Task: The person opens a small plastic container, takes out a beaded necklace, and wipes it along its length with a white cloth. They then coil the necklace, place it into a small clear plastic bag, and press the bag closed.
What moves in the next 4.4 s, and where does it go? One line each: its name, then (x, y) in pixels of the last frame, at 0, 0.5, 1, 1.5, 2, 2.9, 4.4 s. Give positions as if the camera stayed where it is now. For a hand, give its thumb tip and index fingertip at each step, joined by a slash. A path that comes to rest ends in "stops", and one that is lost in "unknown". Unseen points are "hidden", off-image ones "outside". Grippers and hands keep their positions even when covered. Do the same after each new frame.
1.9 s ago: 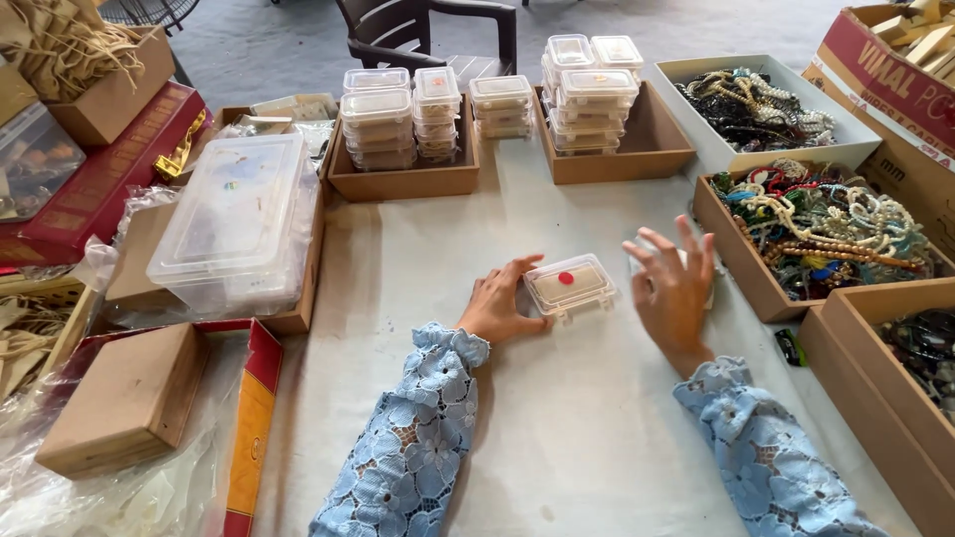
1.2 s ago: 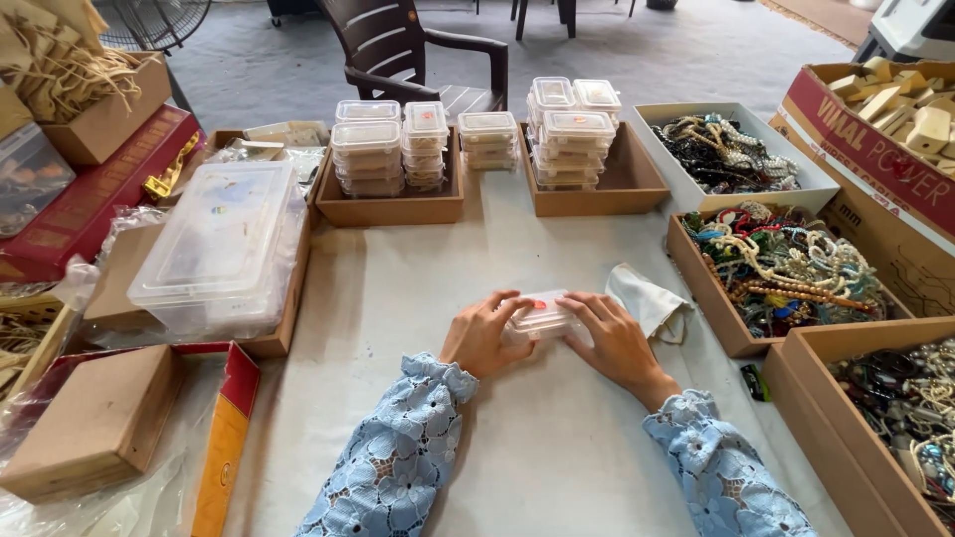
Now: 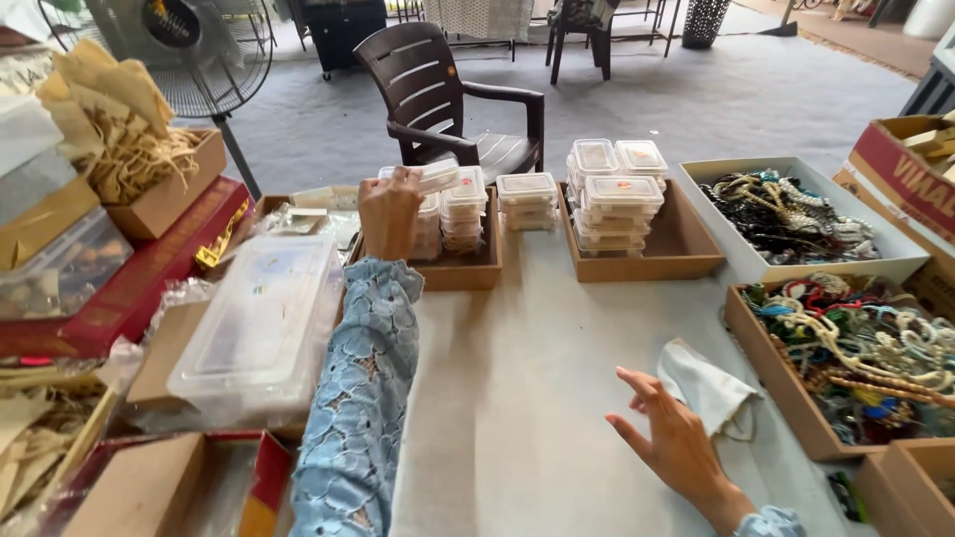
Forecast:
small clear plastic container with red sticker: (422, 176) (401, 175) (403, 153) (409, 153) (421, 169) stops
white cloth: (706, 389) (706, 389) (706, 389) (706, 389) (706, 389) (670, 471) (670, 460)
left hand: (426, 194)/(419, 171) (378, 178)/(387, 169) (390, 172)/(394, 154) (399, 173)/(396, 148) (649, 481)/(627, 410) (668, 507)/(663, 420) (663, 518)/(659, 433)
right hand: (610, 420)/(625, 367) (612, 424)/(624, 373) (616, 419)/(630, 376) (617, 415)/(628, 374) (690, 400)/(696, 377) (660, 487)/(655, 451) outside

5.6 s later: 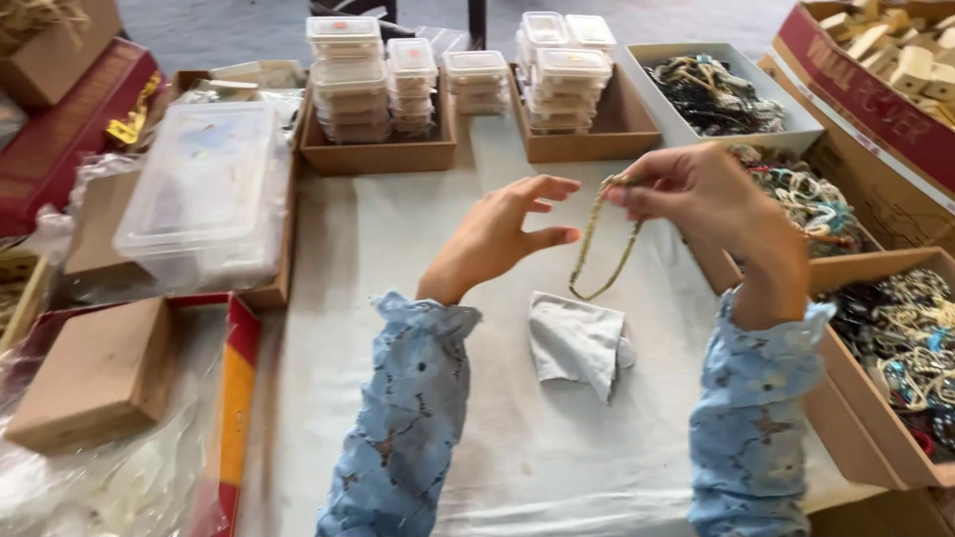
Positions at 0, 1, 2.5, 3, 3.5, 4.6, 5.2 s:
olive-green beaded necklace: (604, 242) (578, 227) (546, 238) (611, 174) (617, 190) (541, 272) (536, 264)
left hand: (579, 242)/(577, 199) (503, 235)/(517, 202) (556, 216)/(565, 219) (530, 213)/(546, 217) (523, 207)/(539, 198) (486, 295)/(477, 280) (490, 296)/(482, 292)
right hand: (623, 202)/(612, 193) (641, 188)/(640, 178) (579, 193)/(583, 190) (691, 128)/(684, 129) (716, 126)/(706, 136) (592, 227)/(604, 197) (560, 341)/(554, 303)

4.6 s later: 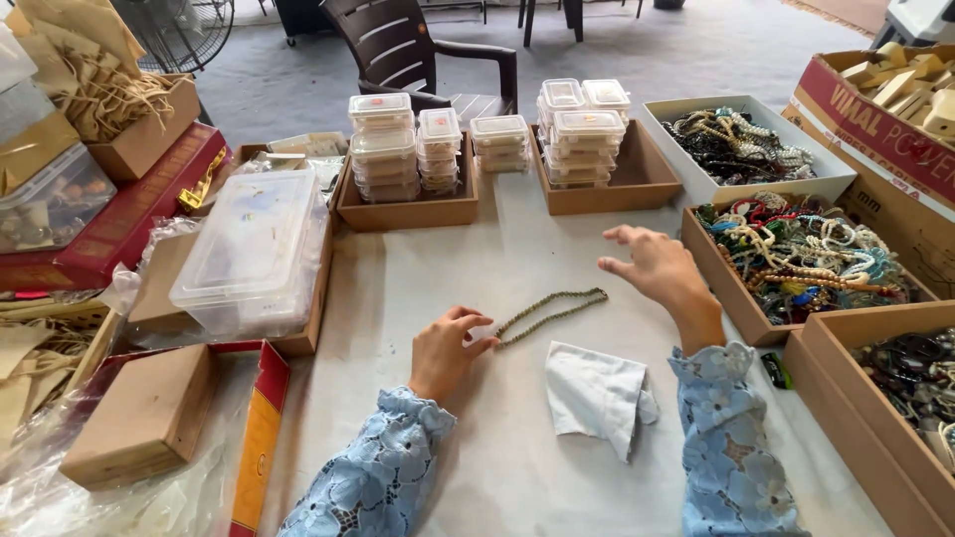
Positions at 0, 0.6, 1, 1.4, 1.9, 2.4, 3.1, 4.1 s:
white cloth: (598, 394) (583, 372) (530, 322) (566, 280) (595, 287) (587, 291) (620, 280) (614, 305)
left hand: (497, 335)/(488, 321) (502, 336)/(494, 333) (502, 337)/(492, 334) (508, 341)/(501, 339) (507, 341)/(500, 338) (509, 339)/(500, 339) (507, 337)/(500, 337) (505, 335)/(497, 330)
right hand: (600, 265)/(610, 236) (573, 381)/(565, 342) (542, 334)/(520, 305) (581, 300)/(561, 277) (605, 299)/(586, 283) (604, 306)/(578, 289) (629, 286)/(615, 272) (613, 314)/(603, 293)

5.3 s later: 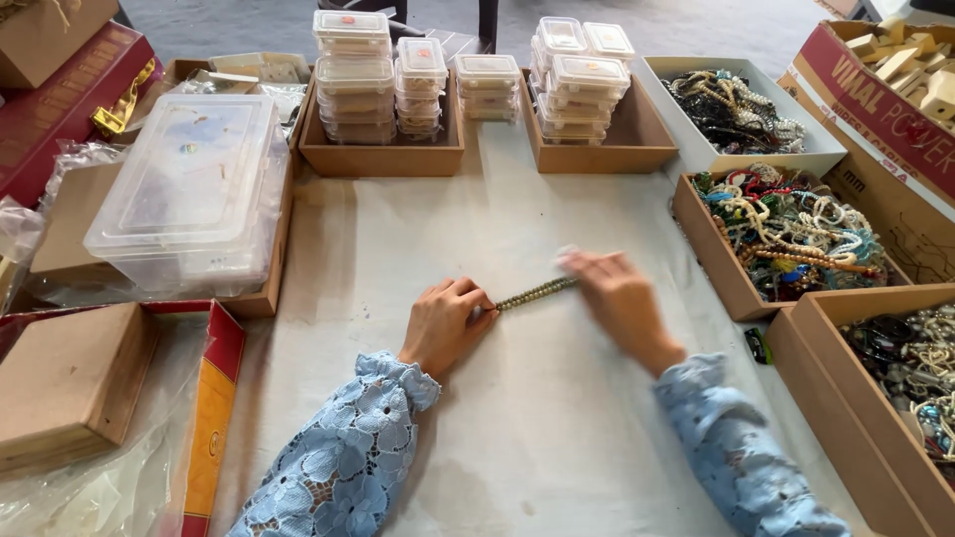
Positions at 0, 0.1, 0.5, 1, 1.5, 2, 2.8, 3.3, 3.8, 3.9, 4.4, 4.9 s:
white cloth: (570, 261) (514, 303) (610, 265) (604, 269) (561, 287) (508, 302) (618, 287) (615, 286) (538, 313) (562, 292) (519, 298) (508, 301)
olive-green beaded necklace: (536, 292) (569, 280) (545, 286) (541, 287) (526, 292) (559, 276) (544, 293) (546, 298) (581, 278) (527, 297) (573, 272) (569, 279)
right hand: (582, 281)/(565, 259) (543, 315)/(516, 289) (611, 279)/(599, 260) (607, 280)/(587, 263) (570, 298)/(549, 277) (531, 326)/(498, 300) (605, 288)/(597, 271) (603, 294)/(609, 276) (532, 325)/(512, 296) (573, 310)/(544, 286) (533, 323)/(515, 297) (535, 313)/(518, 290)

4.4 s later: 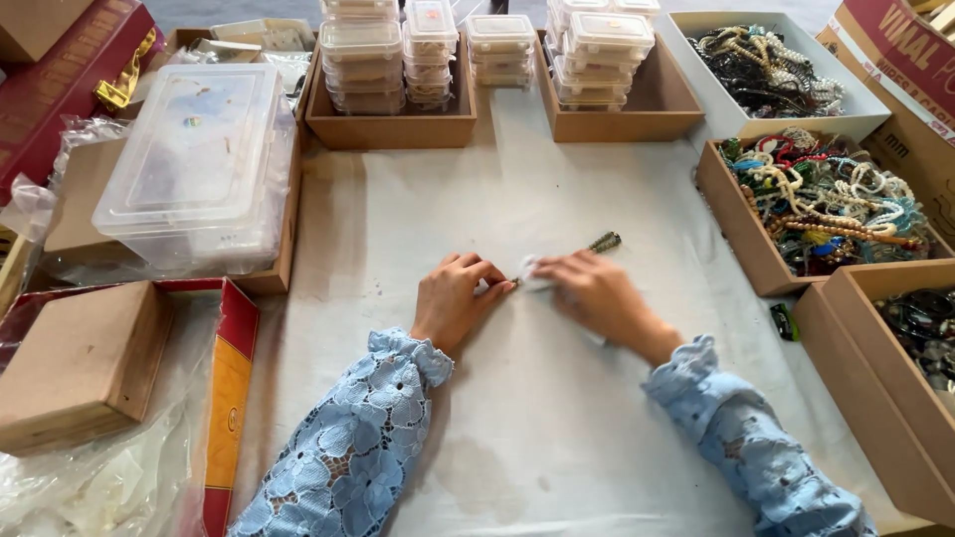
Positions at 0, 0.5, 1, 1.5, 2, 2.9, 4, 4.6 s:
white cloth: (536, 274) (524, 278) (620, 249) (635, 280) (539, 259) (577, 251) (523, 285) (616, 249)
olive-green beaded necklace: (592, 248) (588, 255) (556, 265) (556, 265) (543, 274) (539, 270) (575, 255) (557, 267)
right hand: (550, 300)/(532, 274) (551, 290)/(535, 267) (620, 255)/(607, 228) (622, 246)/(610, 229) (558, 276)/(544, 251) (594, 267)/(572, 245) (550, 299)/(522, 274) (612, 255)/(605, 237)

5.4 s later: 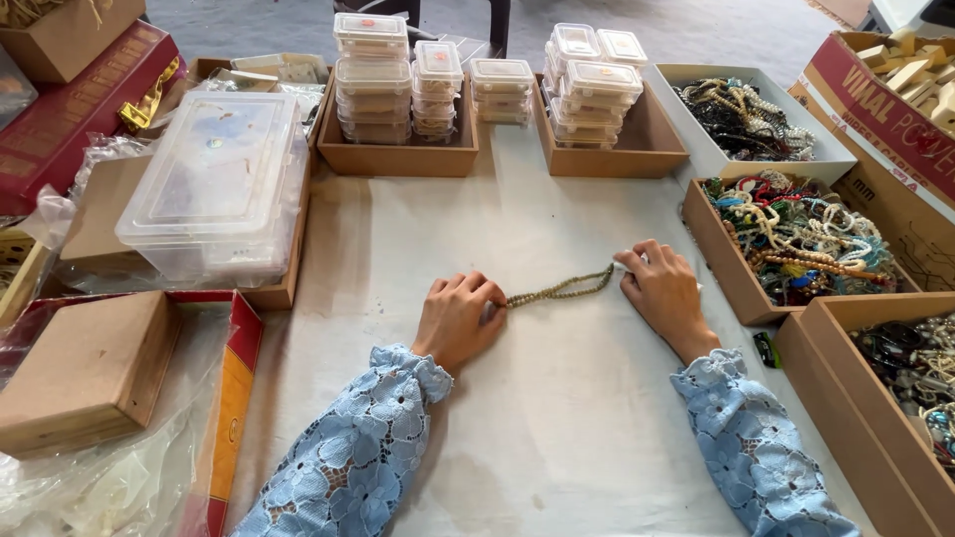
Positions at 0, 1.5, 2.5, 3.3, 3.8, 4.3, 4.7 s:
white cloth: (622, 268) (605, 257) (568, 279) (602, 275) (608, 289) (602, 257) (561, 286)
olive-green beaded necklace: (563, 288) (558, 287) (539, 292) (546, 289) (553, 300) (551, 288) (530, 296)
right hand: (628, 274)/(620, 257) (617, 273)/(603, 244) (586, 292)/(563, 274) (599, 282)/(588, 259) (605, 299)/(609, 280) (604, 279)/(611, 246) (574, 297)/(552, 278)

